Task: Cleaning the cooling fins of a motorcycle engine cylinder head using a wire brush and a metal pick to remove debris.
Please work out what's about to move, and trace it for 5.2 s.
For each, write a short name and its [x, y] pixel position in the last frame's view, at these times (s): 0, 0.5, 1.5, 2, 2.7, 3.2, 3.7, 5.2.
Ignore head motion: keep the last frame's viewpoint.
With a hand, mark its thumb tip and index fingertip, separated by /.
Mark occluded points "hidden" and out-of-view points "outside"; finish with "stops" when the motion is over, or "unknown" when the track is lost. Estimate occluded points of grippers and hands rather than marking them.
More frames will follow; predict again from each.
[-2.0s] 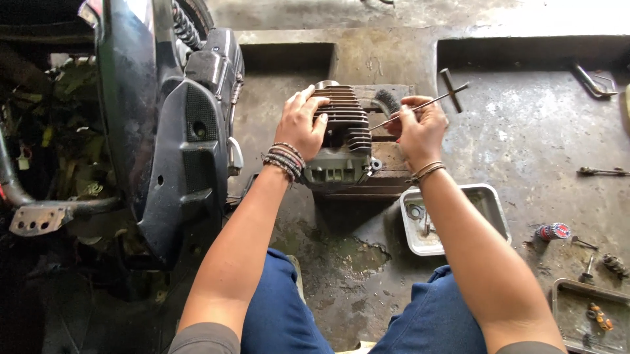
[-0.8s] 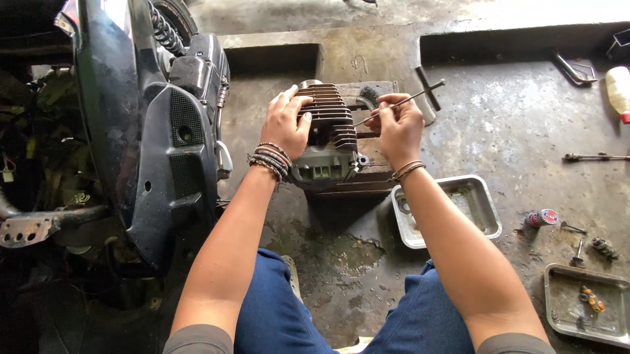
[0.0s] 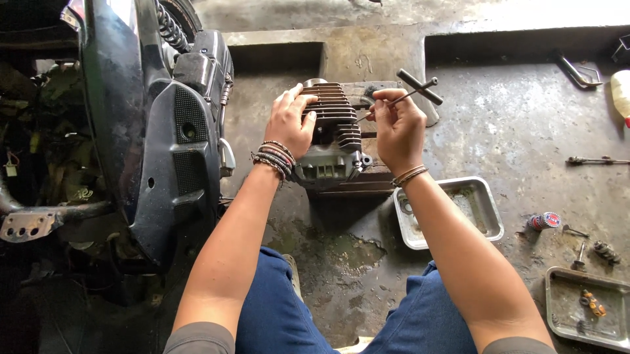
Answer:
T-handle metal pick: [400, 99] [400, 99] [395, 99] [392, 97] [399, 94] [403, 92] [382, 94] [379, 91]
right hand: [382, 99]/[375, 97] [380, 104]/[372, 100] [376, 104]/[370, 100] [375, 104]/[367, 99] [382, 100]/[374, 95] [382, 92]/[375, 88] [365, 98]/[356, 94] [359, 96]/[353, 90]

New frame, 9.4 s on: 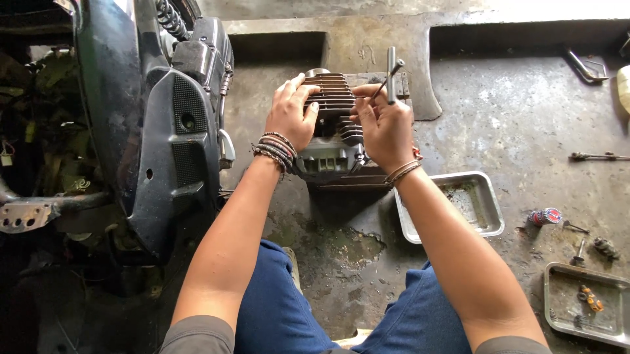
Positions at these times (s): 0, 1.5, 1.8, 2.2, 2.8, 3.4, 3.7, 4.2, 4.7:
T-handle metal pick: [380, 88] [374, 92] [382, 90] [389, 87] [390, 87] [385, 88] [388, 90] [390, 86] [386, 105]
right hand: [360, 97]/[352, 92] [356, 100]/[347, 96] [363, 97]/[356, 93] [368, 95]/[361, 93] [369, 95]/[361, 93] [365, 96]/[357, 93] [368, 93]/[360, 88] [368, 99]/[360, 97] [362, 122]/[357, 118]

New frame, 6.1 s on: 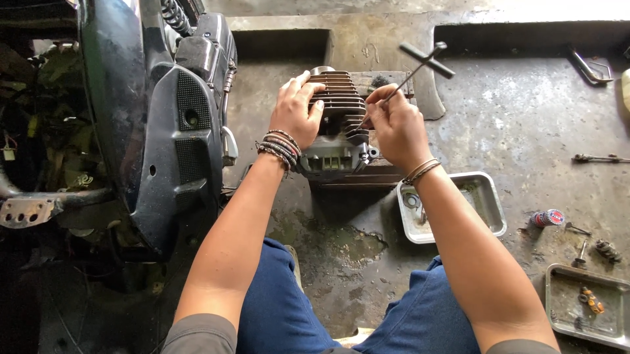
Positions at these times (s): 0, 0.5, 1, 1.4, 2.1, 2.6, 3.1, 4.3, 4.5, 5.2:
T-handle metal pick: [399, 88] [401, 103] [396, 115] [400, 111] [395, 111] [396, 107] [397, 110] [398, 106] [394, 108] [400, 112]
left hand: [318, 103]/[322, 88] [319, 102]/[322, 88] [319, 101]/[322, 87] [319, 103]/[322, 88] [319, 104]/[323, 89] [320, 103]/[323, 88] [320, 103]/[323, 89] [344, 141]/[332, 91] [343, 152]/[333, 93] [347, 158]/[340, 90]
right hand: [371, 108]/[367, 103] [370, 116]/[366, 112] [368, 121]/[363, 118] [371, 119]/[366, 117] [366, 119]/[360, 119] [365, 121]/[359, 119] [363, 121]/[358, 120] [366, 122]/[359, 117] [364, 123]/[358, 116] [369, 126]/[361, 120]

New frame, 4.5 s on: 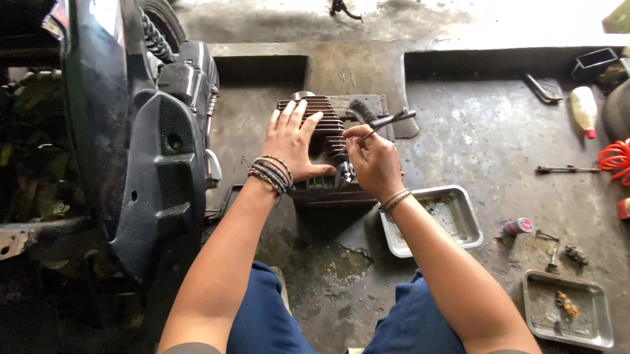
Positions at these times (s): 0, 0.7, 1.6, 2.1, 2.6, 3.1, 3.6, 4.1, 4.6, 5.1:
T-handle metal pick: [378, 129] [383, 133] [408, 120] [403, 123] [403, 123] [403, 121] [403, 120] [403, 122] [396, 124] [392, 122]
right hand: [350, 144]/[344, 137] [355, 146]/[348, 141] [380, 131]/[371, 127] [374, 134]/[366, 131] [375, 133]/[368, 131] [375, 132]/[368, 130] [376, 133]/[369, 130] [376, 133]/[369, 130] [371, 136]/[362, 134] [370, 136]/[361, 135]

